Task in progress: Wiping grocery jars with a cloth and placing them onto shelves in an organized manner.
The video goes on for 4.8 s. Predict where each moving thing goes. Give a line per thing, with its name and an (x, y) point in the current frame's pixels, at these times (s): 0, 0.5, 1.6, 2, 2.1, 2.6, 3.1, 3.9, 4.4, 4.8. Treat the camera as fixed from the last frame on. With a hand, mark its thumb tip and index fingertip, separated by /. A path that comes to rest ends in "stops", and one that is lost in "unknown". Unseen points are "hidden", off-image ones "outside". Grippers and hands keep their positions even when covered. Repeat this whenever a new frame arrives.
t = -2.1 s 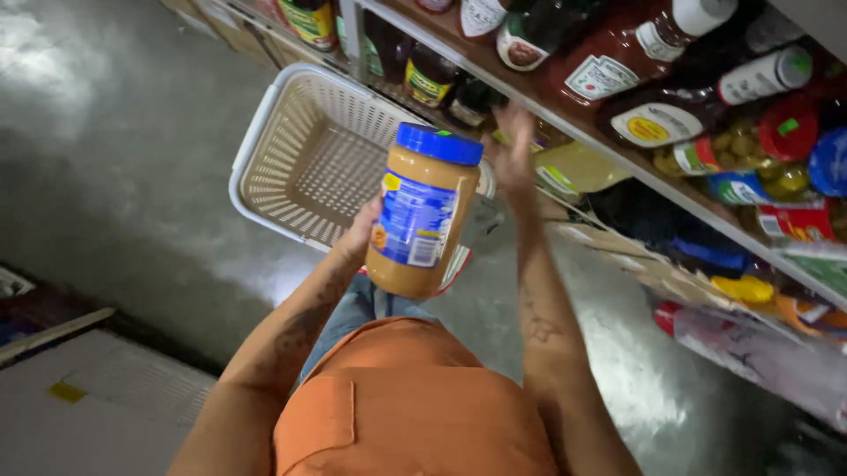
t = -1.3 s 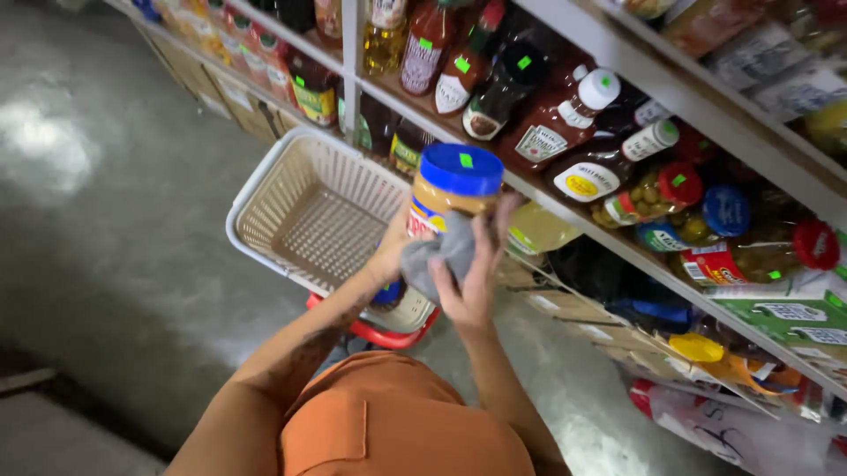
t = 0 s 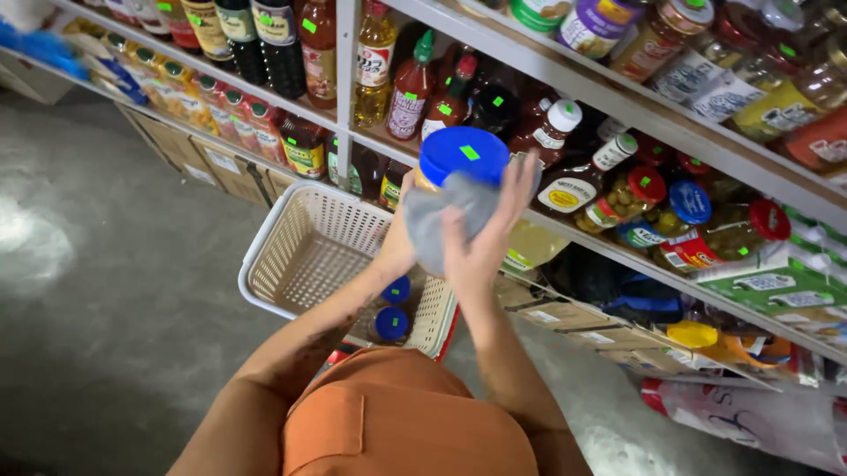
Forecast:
blue-lidded Skippy peanut butter jar: (457, 182) (453, 175) (498, 163) (464, 176) (471, 206) (449, 192) (463, 200) (473, 172) (508, 161) (477, 172)
gray cleaning cloth: (447, 221) (458, 232) (495, 271) (465, 240) (542, 216) (566, 236) (511, 210) (547, 220) (483, 253) (571, 207)
left hand: (449, 229)/(431, 165) (456, 213)/(428, 161) (483, 226)/(456, 130) (457, 197)/(449, 152) (455, 206)/(459, 158) (436, 181)/(436, 153) (454, 203)/(445, 151) (472, 201)/(463, 151) (466, 189)/(460, 127) (460, 166)/(462, 137)
right hand: (459, 202)/(513, 157) (439, 239)/(463, 216) (543, 202)/(495, 164) (508, 179)/(521, 148) (526, 161)/(514, 139) (584, 217)/(597, 207) (518, 174)/(512, 146) (490, 199)/(540, 158) (554, 219)/(539, 182) (597, 207)/(591, 195)

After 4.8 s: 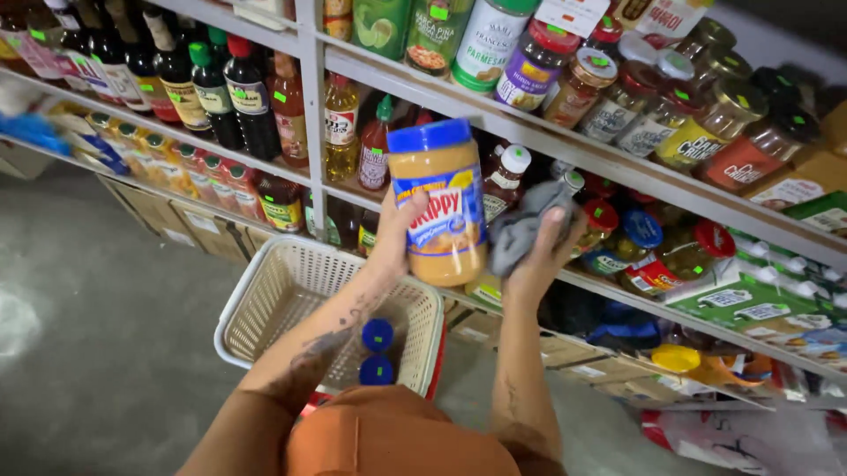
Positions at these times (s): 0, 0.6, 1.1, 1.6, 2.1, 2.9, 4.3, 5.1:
blue-lidded Skippy peanut butter jar: (439, 205) (426, 187) (438, 202) (460, 196) hidden outside outside outside
gray cleaning cloth: (527, 227) (485, 248) (493, 231) (478, 262) outside outside outside outside
left hand: (422, 200)/(424, 176) (407, 195)/(414, 169) (436, 246)/(409, 175) (451, 258)/(431, 150) unknown
right hand: (549, 225)/(545, 216) (487, 254)/(470, 220) (470, 227)/(469, 215) (455, 264)/(507, 203) unknown

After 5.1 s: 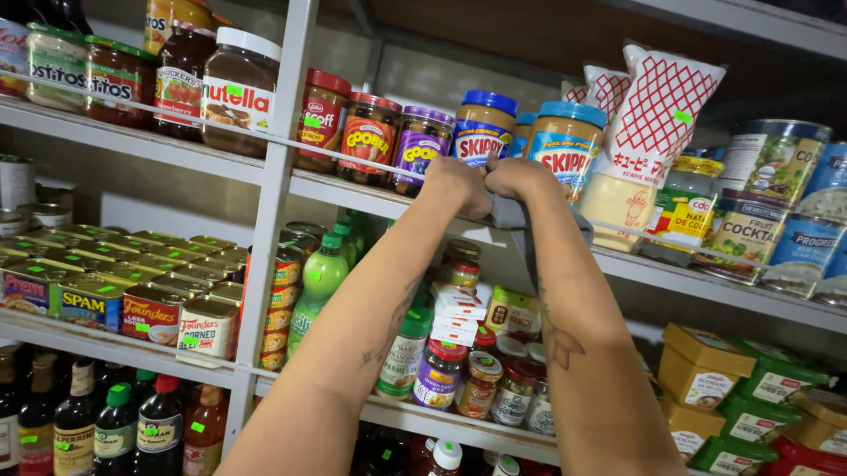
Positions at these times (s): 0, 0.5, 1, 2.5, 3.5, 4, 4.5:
gray cleaning cloth: (519, 222) (518, 217) (580, 290) outside outside outside outside
right hand: (482, 176)/(489, 154) (486, 176)/(490, 151) (516, 275)/(524, 265) outside outside outside outside/(415, 451)

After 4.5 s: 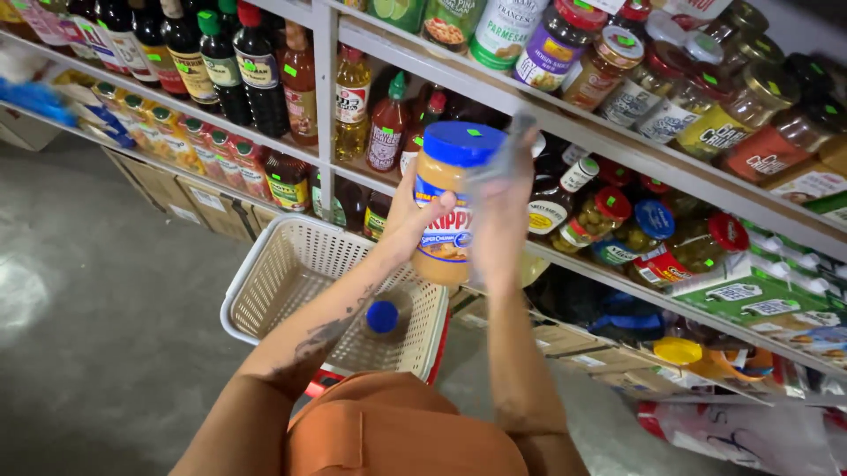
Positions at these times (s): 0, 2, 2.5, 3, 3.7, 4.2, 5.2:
blue-lidded Skippy peanut butter jar: (453, 202) (474, 189) (526, 188) hidden hidden hidden outside
gray cleaning cloth: (500, 165) (539, 258) (474, 296) outside outside outside outside
left hand: (451, 192)/(437, 148) (438, 185)/(467, 160) (487, 148)/(532, 97) unknown
right hand: (502, 185)/(516, 143) (584, 263)/(578, 232) (517, 258)/(537, 208) unknown

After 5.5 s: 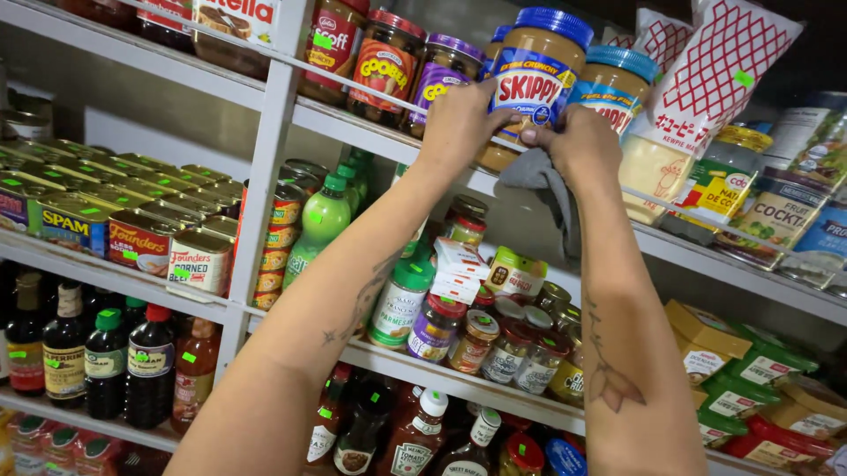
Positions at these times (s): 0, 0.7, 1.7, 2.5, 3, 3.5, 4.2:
blue-lidded Skippy peanut butter jar: (532, 90) (524, 93) (519, 88) (512, 89) (511, 87) hidden hidden
gray cleaning cloth: (545, 185) (530, 179) (519, 189) (524, 185) (527, 183) (448, 391) outside
left hand: (517, 116)/(495, 94) (500, 118)/(485, 105) (500, 152)/(496, 110) (488, 157)/(486, 124) (490, 153)/(485, 126) (481, 225)/(490, 204) outside
right hand: (524, 137)/(557, 133) (514, 139)/(540, 130) (522, 133)/(527, 138) (527, 141)/(534, 139) (524, 143)/(536, 139) (510, 197)/(518, 190) outside

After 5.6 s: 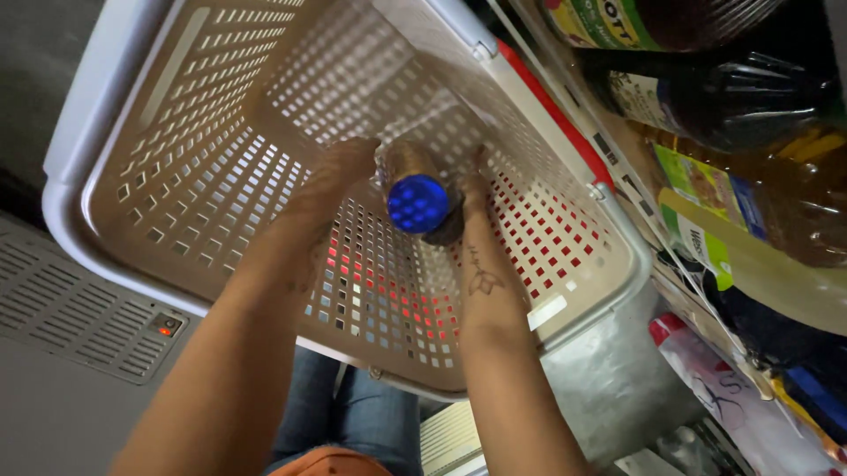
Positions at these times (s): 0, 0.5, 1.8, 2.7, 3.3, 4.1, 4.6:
gray cleaning cloth: (445, 225) (445, 225) (389, 256) hidden hidden hidden hidden
left hand: (386, 142)/(389, 129) (404, 157)/(413, 143) (402, 185)/(409, 169) outside unknown
right hand: (468, 161)/(486, 144) (433, 197)/(440, 188) (384, 215)/(437, 176) unknown

